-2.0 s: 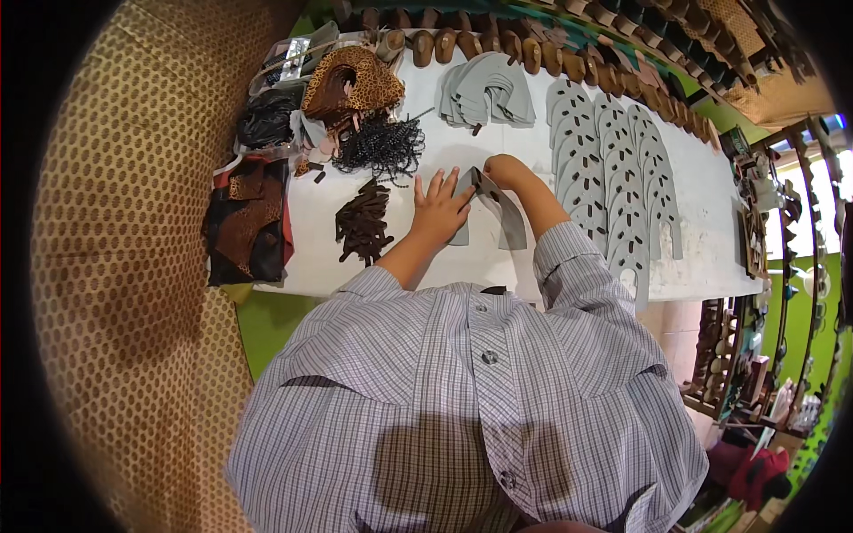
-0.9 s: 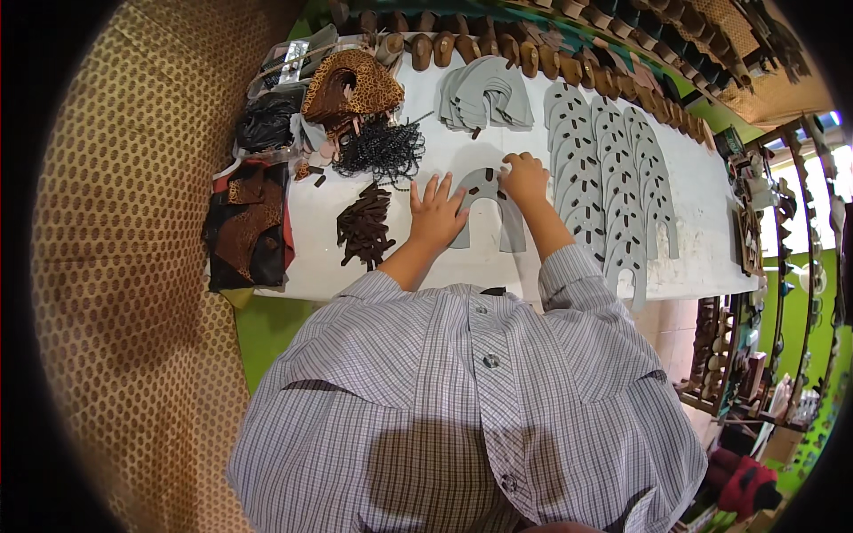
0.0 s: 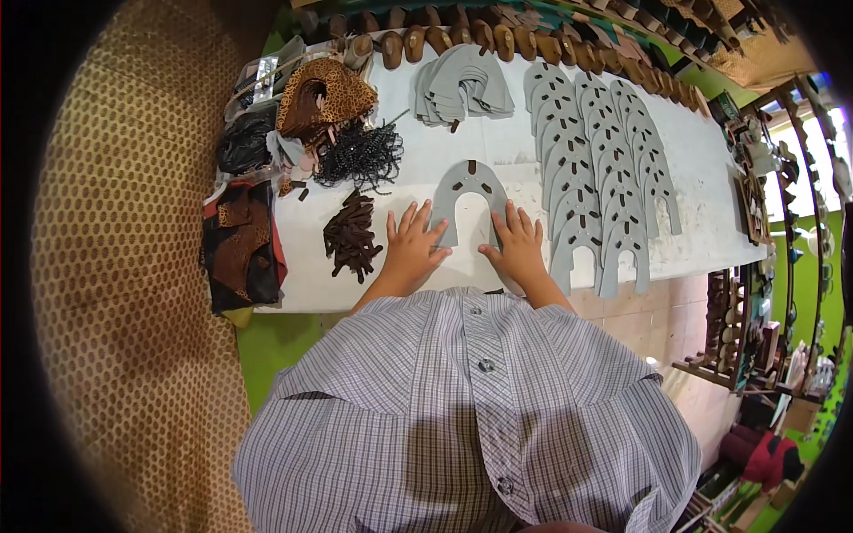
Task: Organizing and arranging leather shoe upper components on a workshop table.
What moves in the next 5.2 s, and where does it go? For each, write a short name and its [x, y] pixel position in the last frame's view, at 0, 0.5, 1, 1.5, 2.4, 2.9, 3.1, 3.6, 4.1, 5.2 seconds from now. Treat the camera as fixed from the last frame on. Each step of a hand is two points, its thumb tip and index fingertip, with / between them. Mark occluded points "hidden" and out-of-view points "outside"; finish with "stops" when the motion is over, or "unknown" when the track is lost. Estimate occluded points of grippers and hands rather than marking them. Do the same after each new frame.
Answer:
grey U-shaped leather shoe upper: [471, 177] [476, 177] [529, 198] [681, 208] [674, 209] [663, 199] stops
left hand: [449, 253]/[443, 220] [443, 240]/[440, 239] [475, 200]/[476, 196] [647, 182]/[646, 179] [645, 259]/[641, 252] [638, 247]/[640, 217] [637, 250]/[640, 219] [609, 235]/[600, 202] [496, 188]/[477, 160] [435, 96]/[442, 84]
right hand: [484, 243]/[498, 211] [494, 247]/[497, 236] [555, 219]/[556, 212] [702, 211]/[701, 208] [670, 246]/[670, 245] [645, 233]/[653, 210] unknown

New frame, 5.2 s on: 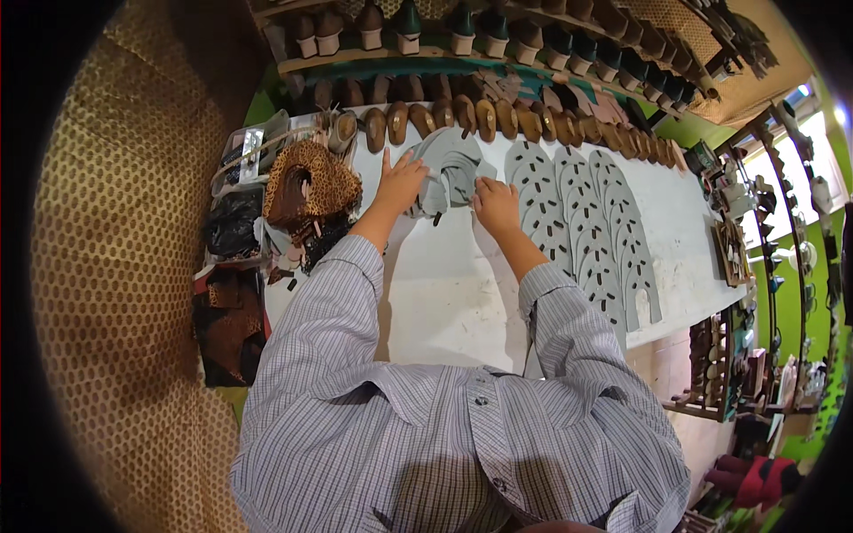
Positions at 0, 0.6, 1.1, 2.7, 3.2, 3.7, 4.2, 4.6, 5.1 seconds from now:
grey U-shaped leather shoe upper: [448, 147] [453, 142] [454, 210] [459, 297] [459, 294] [455, 286] [456, 291] stops
small dark brown leather tab: [437, 219] [437, 219] hidden [429, 267] [401, 244] stops
left hand: [418, 181]/[424, 169] [421, 169]/[424, 168] [421, 248]/[422, 247] [420, 261]/[418, 262] [426, 269]/[410, 241] [457, 333]/[443, 301] [454, 346]/[435, 316] [447, 358]/[432, 328] [428, 364]/[411, 333]
right hand: [475, 199]/[478, 182] [498, 181]/[498, 178] [495, 246]/[495, 244] [463, 349]/[463, 327] [467, 347]/[467, 327] [452, 317]/[463, 285] [468, 339]/[479, 306] [473, 341]/[478, 320] [383, 327]/[383, 315]

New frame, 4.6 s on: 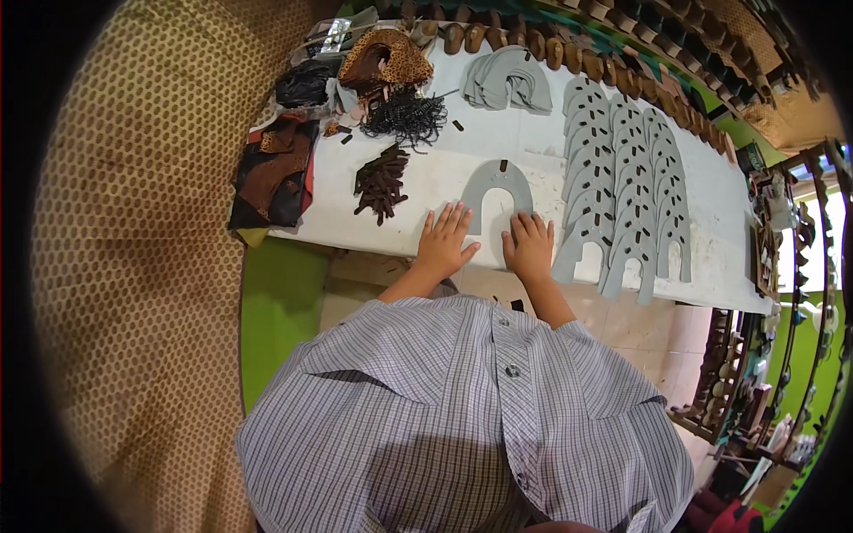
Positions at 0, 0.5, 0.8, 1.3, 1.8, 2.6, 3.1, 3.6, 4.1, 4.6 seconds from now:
dark brown leather strip: hidden hidden [402, 188] [499, 170] [515, 184] [508, 188] stops
left hand: [476, 245]/[469, 209] [455, 248]/[446, 213] [450, 246]/[440, 213] [463, 237]/[459, 199] [487, 200]/[476, 165] [500, 187]/[491, 172] [501, 193]/[486, 173] stops
right hand: [505, 235]/[515, 215] [422, 196]/[424, 186] [402, 190]/[410, 184] [497, 177]/[499, 173] [519, 193]/[519, 185] [515, 200]/[512, 190] [516, 199]/[514, 192] [515, 199]/[514, 192] stops

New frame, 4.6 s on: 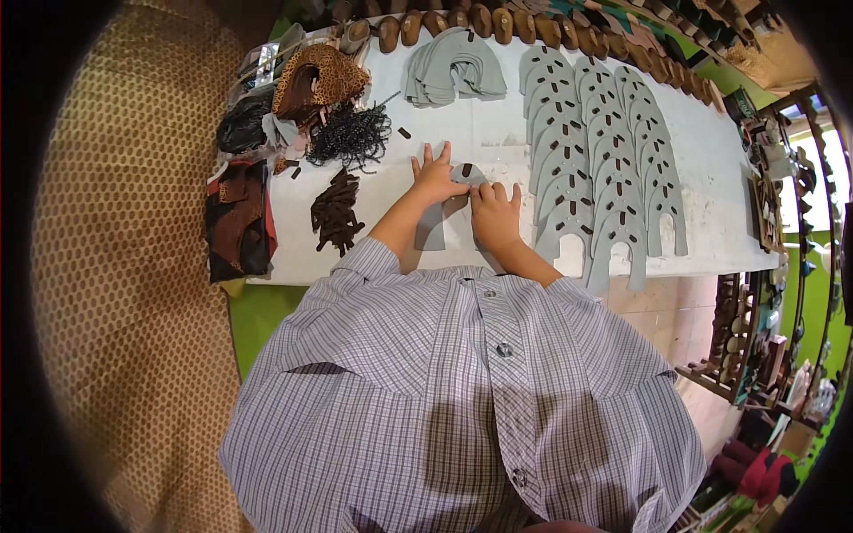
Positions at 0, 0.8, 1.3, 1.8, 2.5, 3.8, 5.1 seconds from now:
left hand: [468, 191]/[451, 176] [460, 184]/[460, 181] [466, 189]/[458, 188] [470, 178]/[459, 163] [459, 193]/[455, 157] [466, 191]/[458, 188] [450, 175]/[454, 179]

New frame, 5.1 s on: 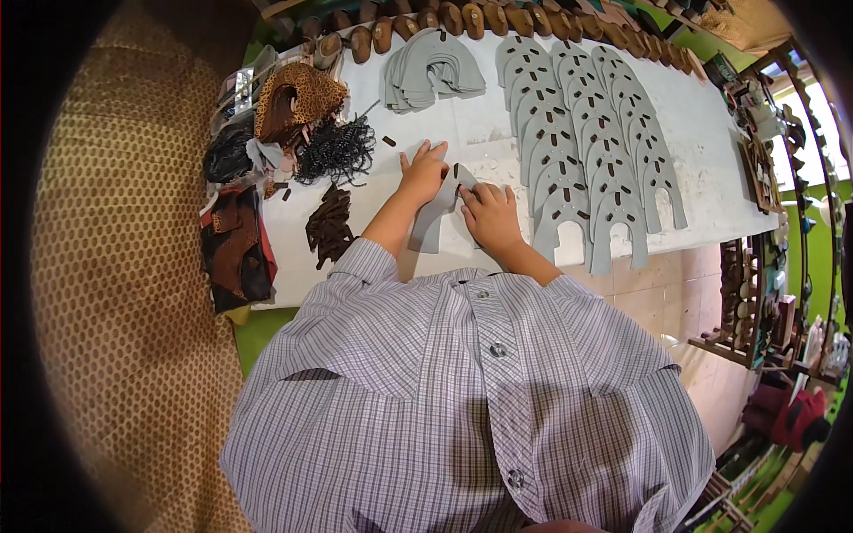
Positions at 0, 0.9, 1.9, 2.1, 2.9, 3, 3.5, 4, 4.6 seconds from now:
left hand: [440, 177]/[444, 180] [459, 187]/[438, 148] [453, 185]/[438, 166] [454, 186]/[439, 159] [453, 186]/[435, 144] unknown
right hand: [466, 210]/[464, 190] [465, 194]/[465, 187] [470, 197]/[472, 193] [472, 189]/[474, 184] [469, 194]/[464, 187] [470, 195]/[465, 187] [466, 201]/[462, 190] stops

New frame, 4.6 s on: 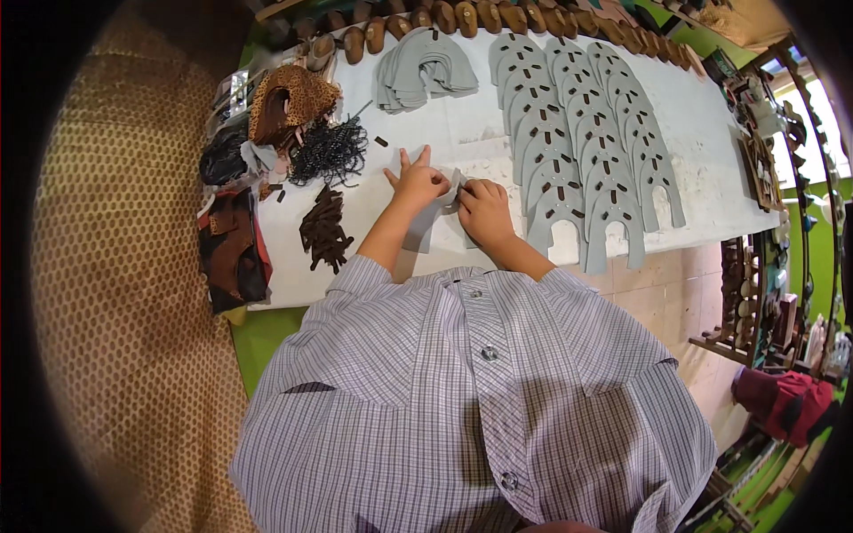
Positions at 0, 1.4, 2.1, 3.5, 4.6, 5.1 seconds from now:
grey U-shaped leather shoe upper: [452, 185] [441, 183] [440, 179] [432, 183] [421, 189] [421, 189]
left hand: [448, 188]/[441, 187] [425, 185]/[430, 183] [447, 187]/[421, 150] [419, 209]/[397, 189] [430, 234]/[411, 204] [432, 247]/[413, 224]
right hand: [464, 203]/[459, 191] [463, 203]/[455, 189] [463, 205]/[455, 188] [465, 203]/[457, 181] [423, 204]/[416, 193] [353, 230]/[348, 232]

